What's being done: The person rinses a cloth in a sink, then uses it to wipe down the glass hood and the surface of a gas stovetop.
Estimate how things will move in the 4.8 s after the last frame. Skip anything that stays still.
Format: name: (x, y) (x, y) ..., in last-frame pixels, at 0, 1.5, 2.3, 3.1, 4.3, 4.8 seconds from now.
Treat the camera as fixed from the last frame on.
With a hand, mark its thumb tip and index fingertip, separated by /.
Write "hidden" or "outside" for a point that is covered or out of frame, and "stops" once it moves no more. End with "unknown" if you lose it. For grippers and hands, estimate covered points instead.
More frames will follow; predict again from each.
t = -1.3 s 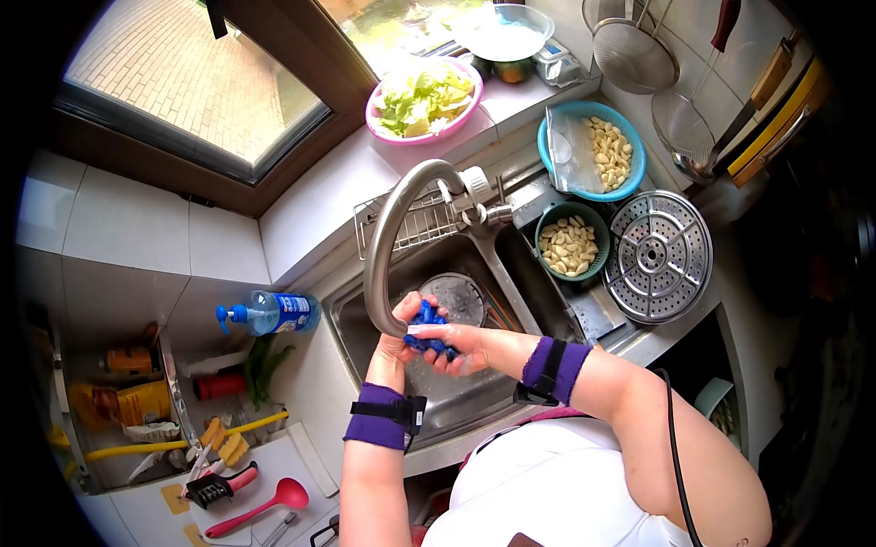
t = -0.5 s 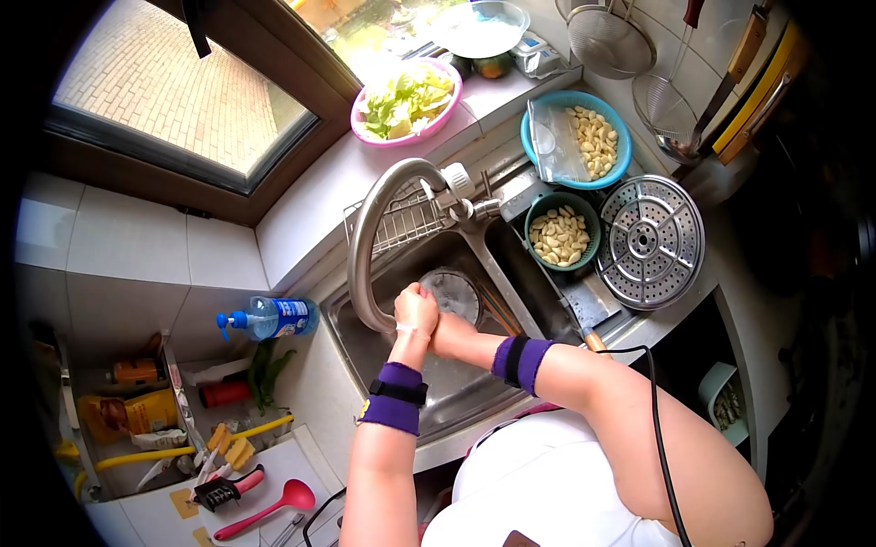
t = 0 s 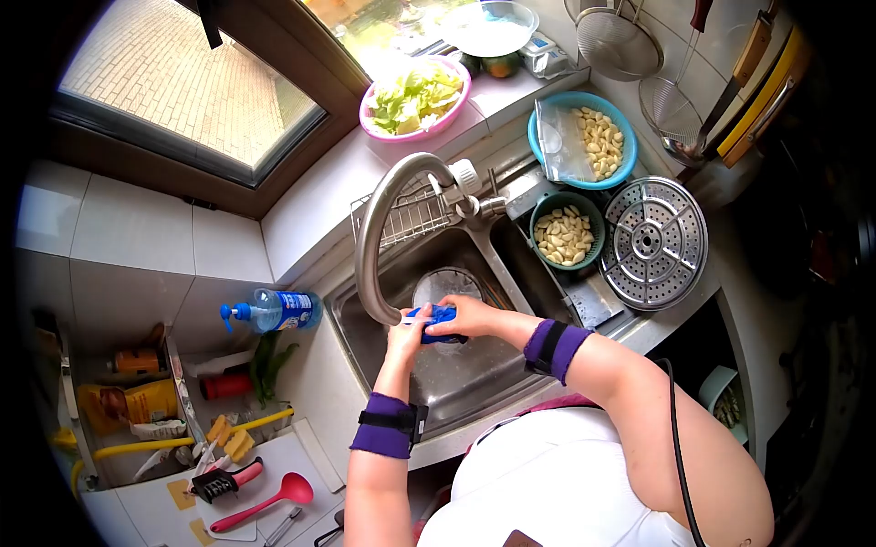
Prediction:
left hand: (427, 305)/(419, 311) (411, 320)/(424, 312) (404, 311)/(433, 307) (415, 295)/(430, 297) (426, 324)/(426, 310) (407, 326)/(411, 328)
right hand: (430, 334)/(442, 310) (431, 365)/(436, 362) (418, 327)/(424, 312) (426, 294)/(432, 303) (441, 326)/(436, 305) (436, 297)/(432, 284)

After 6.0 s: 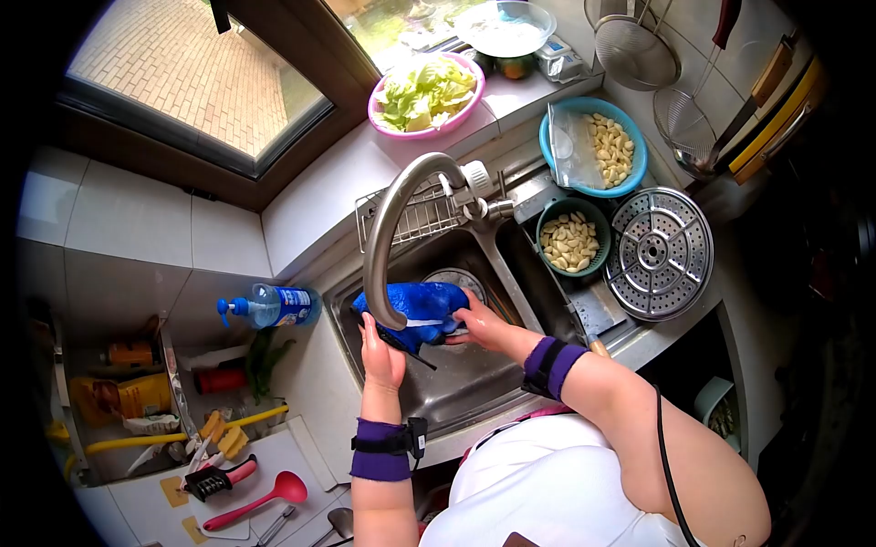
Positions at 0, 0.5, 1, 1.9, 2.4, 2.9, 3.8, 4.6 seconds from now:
blue and gray cloth: (415, 312) (426, 324) (439, 329) (429, 314) (436, 306) (426, 326) (420, 292) (431, 327)
left hand: (366, 312)/(377, 295) (407, 310)/(429, 315) (415, 302)/(431, 302) (421, 332)/(420, 315) (429, 323)/(420, 308) (411, 307)/(425, 286) (428, 269)/(427, 301) (410, 322)/(412, 319)
right hand: (448, 315)/(447, 295) (415, 349)/(429, 344) (430, 299)/(436, 306) (420, 280)/(418, 294) (429, 310)/(426, 310) (416, 326)/(432, 342) (414, 343)/(424, 333) (446, 320)/(455, 308)

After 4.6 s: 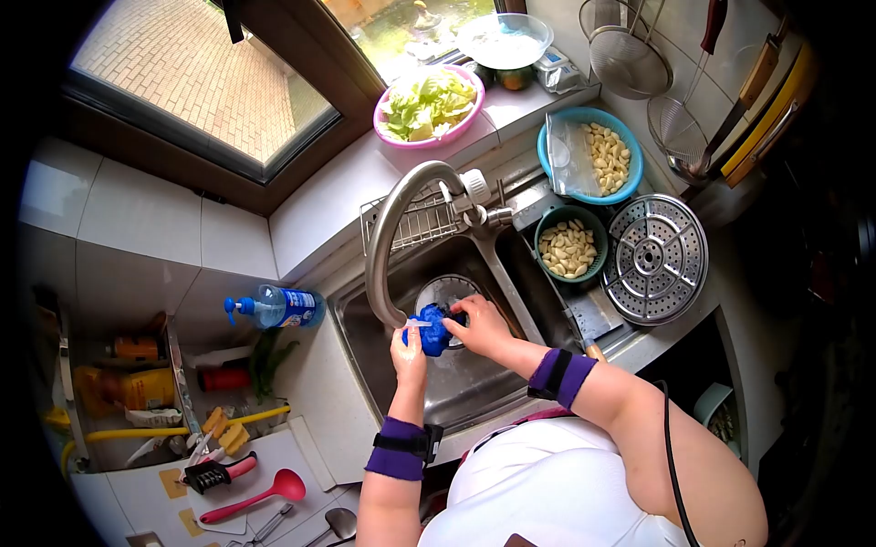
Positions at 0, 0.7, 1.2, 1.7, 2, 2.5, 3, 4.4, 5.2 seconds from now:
blue and gray cloth: (431, 330) (437, 331) (441, 340) (445, 343) (437, 307) (430, 321) (430, 316) (446, 318) (433, 329)
left hand: (411, 324)/(412, 322) (424, 336)/(411, 323) (422, 330)/(418, 317) (419, 321)/(443, 321) (413, 320)/(418, 314) (392, 314)/(397, 299) (403, 312)/(431, 310) (433, 318)/(429, 309) (408, 321)/(419, 322)
right hand: (446, 323)/(455, 312) (446, 310)/(450, 307) (452, 320)/(458, 319) (433, 322)/(436, 320) (443, 338)/(444, 329) (443, 341)/(441, 308) (417, 326)/(425, 309) (468, 314)/(456, 275) (439, 304)/(440, 300)

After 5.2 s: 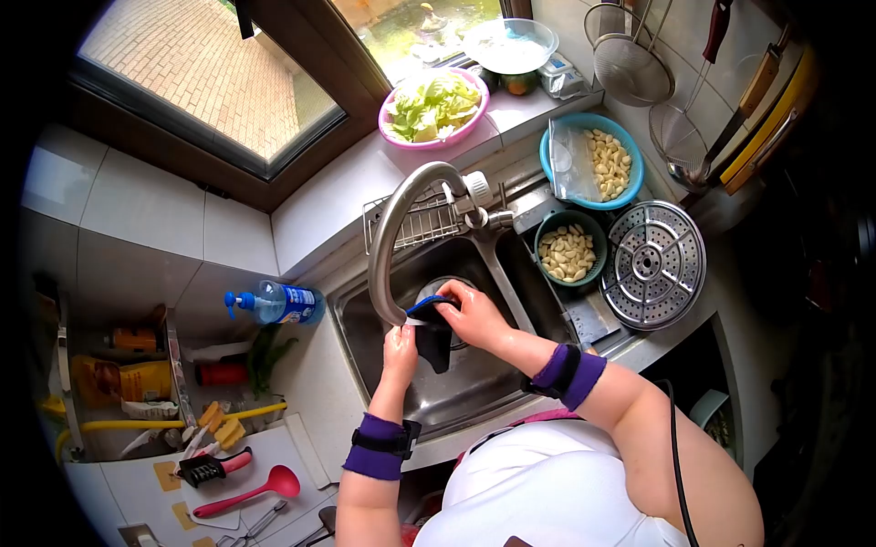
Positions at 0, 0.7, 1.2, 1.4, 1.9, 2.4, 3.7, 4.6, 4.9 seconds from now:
left hand: (407, 320)/(418, 322) (391, 305)/(409, 300) (392, 316)/(414, 308) (406, 311)/(434, 311) (412, 296)/(431, 303) (395, 307)/(414, 306) (410, 308)/(435, 309) (419, 302)/(436, 303) (392, 319)/(419, 309)
right hand: (439, 304)/(440, 299) (456, 298)/(457, 296) (425, 302)/(431, 302) (406, 352)/(419, 340) (431, 296)/(437, 306) (445, 289)/(452, 289) (422, 338)/(432, 325) (429, 307)/(434, 313) (455, 292)/(460, 297)

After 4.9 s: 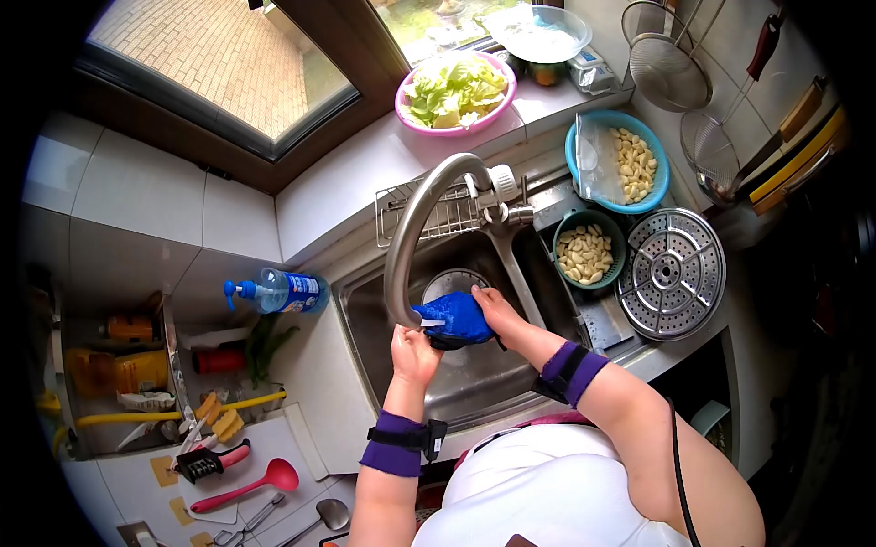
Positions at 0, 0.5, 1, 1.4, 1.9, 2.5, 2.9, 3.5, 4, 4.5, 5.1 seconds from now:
blue and gray cloth: (453, 320) (460, 312) (449, 305) (453, 311) (441, 323) (440, 341) (435, 347) (446, 351) (456, 354) (515, 382) (787, 488)
left hand: (402, 316)/(430, 306) (442, 342)/(414, 310) (447, 327)/(434, 305) (443, 329)/(431, 304) (434, 322)/(429, 310) (425, 316)/(444, 291) (444, 293)/(449, 301) (443, 312)/(440, 314) (394, 350)/(417, 336) (500, 384)/(494, 371) (786, 488)/(785, 489)
right hand: (470, 289)/(473, 294) (449, 312)/(457, 307) (503, 235)/(518, 208) (509, 211)/(523, 178) (432, 324)/(427, 316) (433, 334)/(429, 358) (424, 365)/(445, 364) (441, 368)/(445, 368) (446, 383)/(471, 346) (500, 418)/(533, 373) (790, 490)/(792, 476)

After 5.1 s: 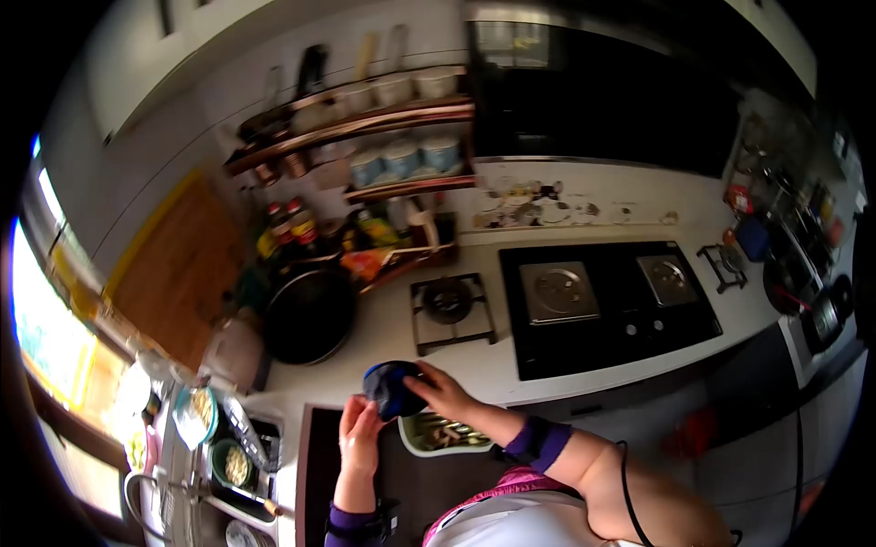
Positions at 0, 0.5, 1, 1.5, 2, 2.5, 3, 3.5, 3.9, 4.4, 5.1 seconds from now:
blue and gray cloth: (394, 388) (573, 307) (579, 276) (665, 224) (683, 199) (700, 86) (621, 48) (655, 62) (592, 32) (663, 66) (508, 73)
left hand: (369, 402)/(371, 403) (557, 300)/(558, 300) (563, 241)/(558, 246) (699, 231)/(696, 228) (686, 214)/(682, 214) (654, 200)/(653, 191) (627, 216)/(625, 211) (579, 172)/(578, 157) (543, 169)/(542, 136) (540, 176)/(535, 141) (544, 229)/(543, 202)
right hand: (406, 380)/(402, 372) (585, 307)/(581, 301) (604, 291)/(606, 275) (656, 241)/(646, 239) (690, 201)/(682, 192) (661, 66)/(667, 54) (609, 40)/(605, 36) (622, 53)/(626, 47) (570, 26)/(563, 14) (630, 54)/(636, 47) (486, 67)/(484, 63)

